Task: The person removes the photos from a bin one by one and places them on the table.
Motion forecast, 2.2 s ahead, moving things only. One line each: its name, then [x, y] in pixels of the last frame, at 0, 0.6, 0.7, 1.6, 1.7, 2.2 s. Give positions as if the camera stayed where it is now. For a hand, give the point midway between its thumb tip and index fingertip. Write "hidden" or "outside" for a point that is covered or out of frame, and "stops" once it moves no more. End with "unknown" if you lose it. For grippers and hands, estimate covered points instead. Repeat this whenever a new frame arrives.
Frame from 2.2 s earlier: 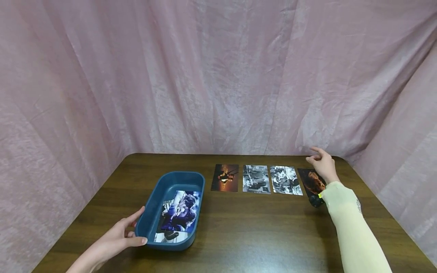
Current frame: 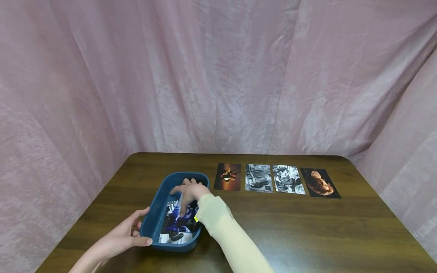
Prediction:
right hand: [173, 203] [180, 198] [177, 198] [176, 198] [177, 198] [182, 189]

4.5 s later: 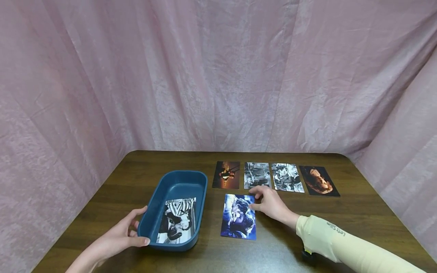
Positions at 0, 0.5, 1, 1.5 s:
right hand: [246, 199] [245, 196] [220, 181] [178, 166]

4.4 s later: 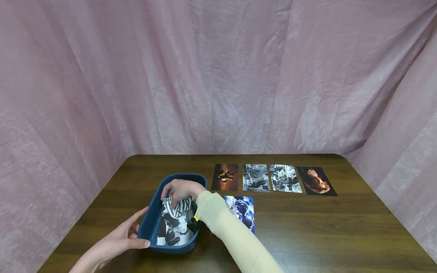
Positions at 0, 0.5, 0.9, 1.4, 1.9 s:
right hand: [166, 204] [166, 201] [164, 195] [170, 194] [177, 197]

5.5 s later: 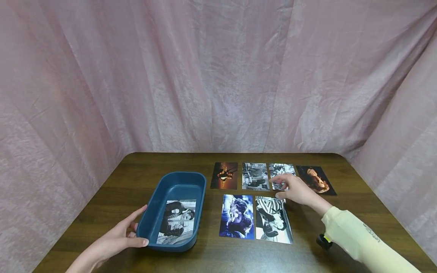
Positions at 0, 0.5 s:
right hand: [270, 187] [237, 167]

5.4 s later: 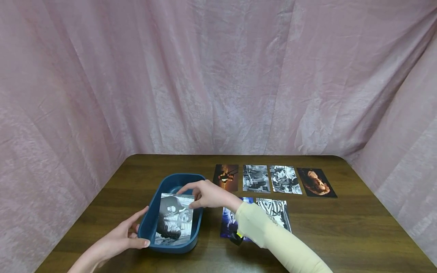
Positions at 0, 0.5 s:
black-and-white photo of people by window blinds: [175, 219] [178, 203]
right hand: [181, 200] [190, 183]

